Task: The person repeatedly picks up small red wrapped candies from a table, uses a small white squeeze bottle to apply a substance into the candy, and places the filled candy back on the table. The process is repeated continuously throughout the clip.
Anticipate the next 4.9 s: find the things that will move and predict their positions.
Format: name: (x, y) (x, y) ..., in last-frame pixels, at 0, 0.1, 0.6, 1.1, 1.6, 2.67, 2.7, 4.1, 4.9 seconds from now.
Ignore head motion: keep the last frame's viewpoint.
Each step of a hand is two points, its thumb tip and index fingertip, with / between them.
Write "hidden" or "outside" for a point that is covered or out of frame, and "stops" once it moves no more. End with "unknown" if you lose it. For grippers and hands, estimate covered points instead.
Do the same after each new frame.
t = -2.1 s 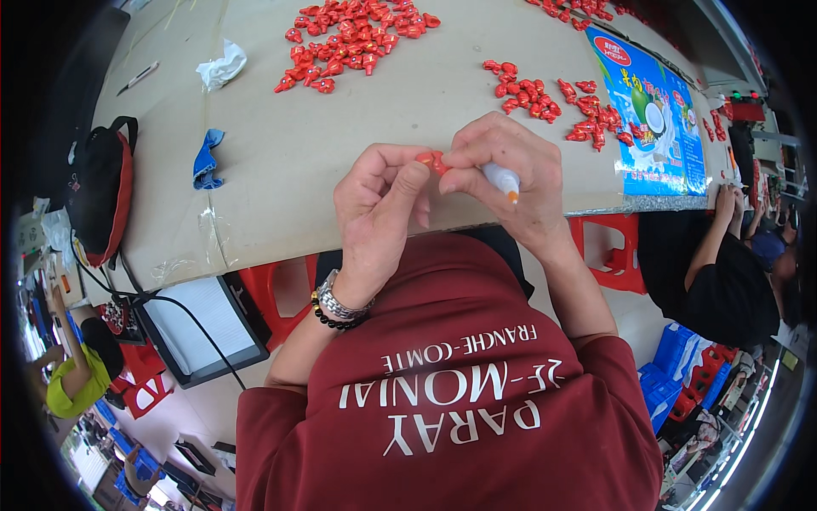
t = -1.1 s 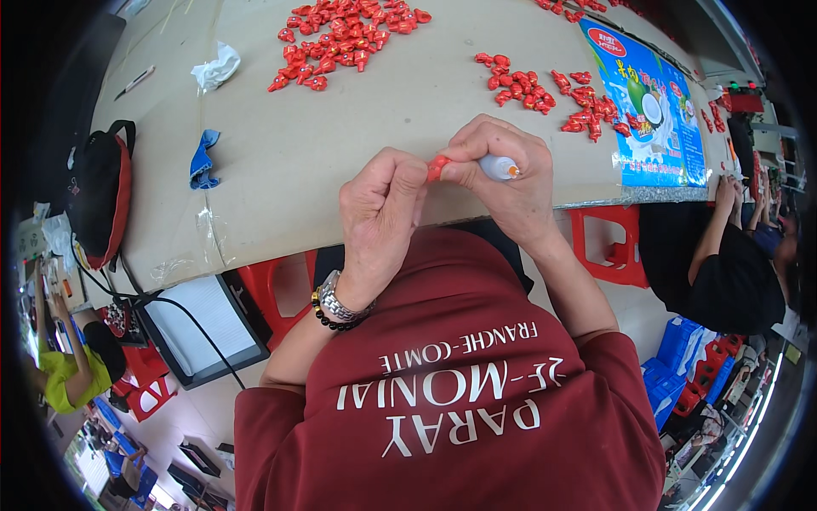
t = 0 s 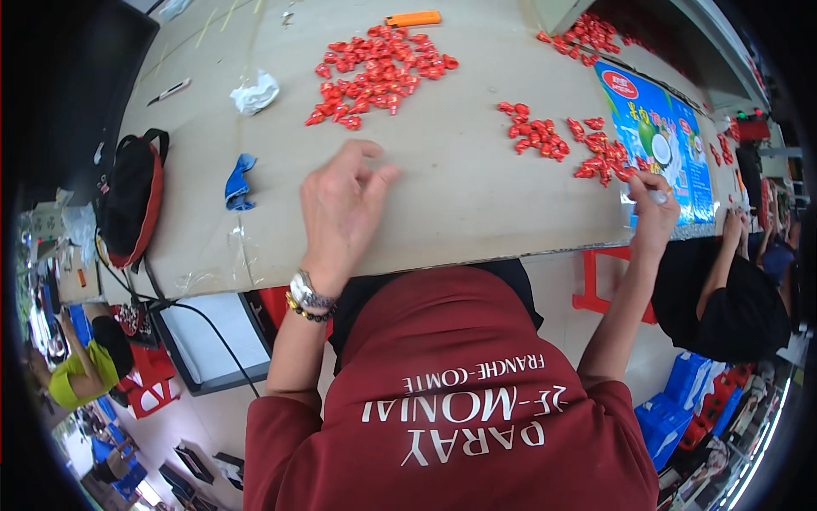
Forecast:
small white squeeze bottle: (656, 197) (657, 193) (662, 185) (575, 180) (546, 211) (536, 219) (536, 219) (528, 230) (551, 216)
small red candy: (351, 123) (351, 123) (352, 122) (422, 168) (440, 199) (440, 203) (439, 203) (429, 208) (430, 211)
left hand: (387, 170)/(373, 154) (354, 155)/(341, 140) (348, 127)/(346, 115) (419, 171)/(417, 157) (436, 199)/(446, 185) (444, 209)/(438, 191) (443, 209)/(438, 191) (438, 213)/(417, 191) (438, 217)/(426, 193)
right hand: (631, 178)/(633, 175) (635, 178)/(638, 177) (640, 175)/(650, 162) (562, 195)/(586, 156) (541, 219)/(551, 201) (530, 228)/(540, 210) (525, 230)/(540, 211) (522, 238)/(533, 220) (537, 231)/(560, 206)

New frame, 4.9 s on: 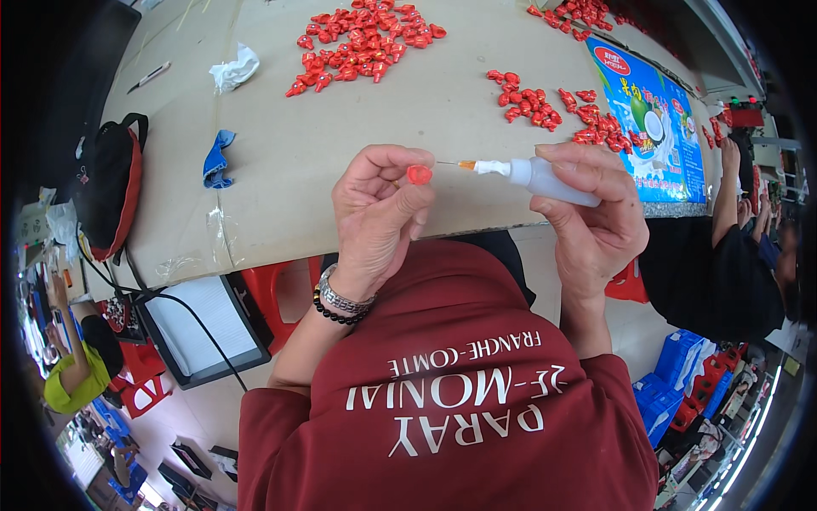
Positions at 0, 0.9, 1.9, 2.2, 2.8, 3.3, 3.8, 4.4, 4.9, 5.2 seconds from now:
small white squeeze bottle: (549, 180) (512, 200) (571, 102) (540, 108) (523, 142) (536, 153) (520, 153) (506, 170) (532, 171) (527, 176)
small red candy: (419, 175) (424, 181) (416, 184) (413, 184) (426, 179) (436, 184) (434, 181) (441, 186) (445, 184) (451, 191)
small red candy: (513, 114) (513, 114) (513, 114) (513, 114) (502, 136) (492, 157) (474, 154) (459, 173) (478, 173) (471, 185)
left hand: (427, 183)/(414, 159) (427, 185)/(427, 161) (416, 196)/(409, 178) (409, 193)/(399, 185) (421, 187)/(416, 177) (428, 189)/(424, 180) (425, 185)/(423, 179) (434, 193)/(430, 184) (441, 191)/(437, 177) (450, 200)/(442, 184)
right hand: (533, 198)/(559, 168) (514, 213)/(520, 197) (535, 105)/(545, 96) (528, 112)/(526, 101) (512, 137)/(512, 120) (486, 158)/(494, 143) (477, 159)/(475, 141) (459, 182)/(456, 154) (482, 169)/(483, 158) (478, 182)/(481, 170)

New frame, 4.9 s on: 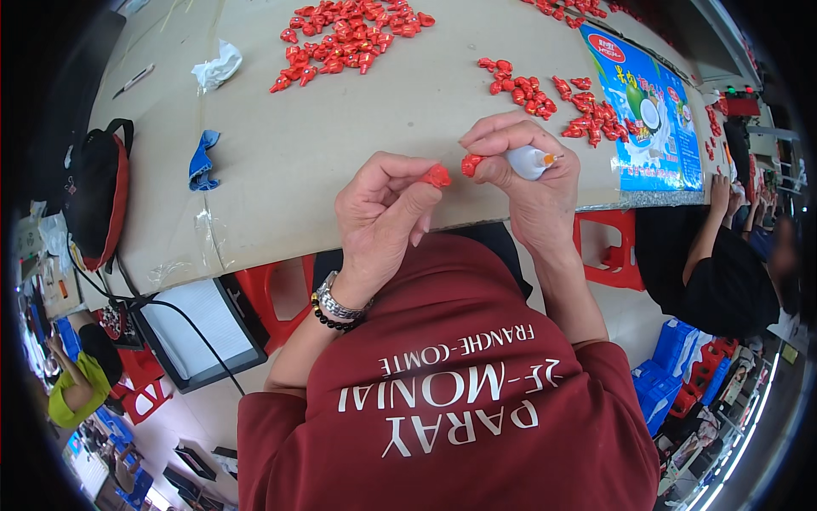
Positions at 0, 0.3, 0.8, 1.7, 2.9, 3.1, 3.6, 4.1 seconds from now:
small white squeeze bottle: (527, 161) (523, 167) (518, 168) (518, 174) (501, 178) (502, 179) (493, 167) (487, 158)
small red candy: (437, 176) (444, 184) (451, 188) (453, 187) (437, 173) (439, 174) (436, 171) (432, 170)
small red candy: (471, 165) (464, 177) (462, 181) (462, 179) (446, 171) (447, 172) (443, 167) (439, 164)
left hand: (432, 184)/(428, 170) (442, 193)/(434, 177) (447, 196)/(442, 184) (451, 195)/(448, 185) (416, 157)/(421, 178) (422, 158)/(422, 179) (416, 155)/(419, 178) (414, 152)/(422, 174)
right hand: (475, 160)/(476, 148) (471, 174)/(474, 161) (464, 179)/(471, 168) (456, 183)/(473, 171) (448, 178)/(459, 166) (450, 179)/(460, 167) (444, 171)/(447, 162) (444, 164)/(451, 167)

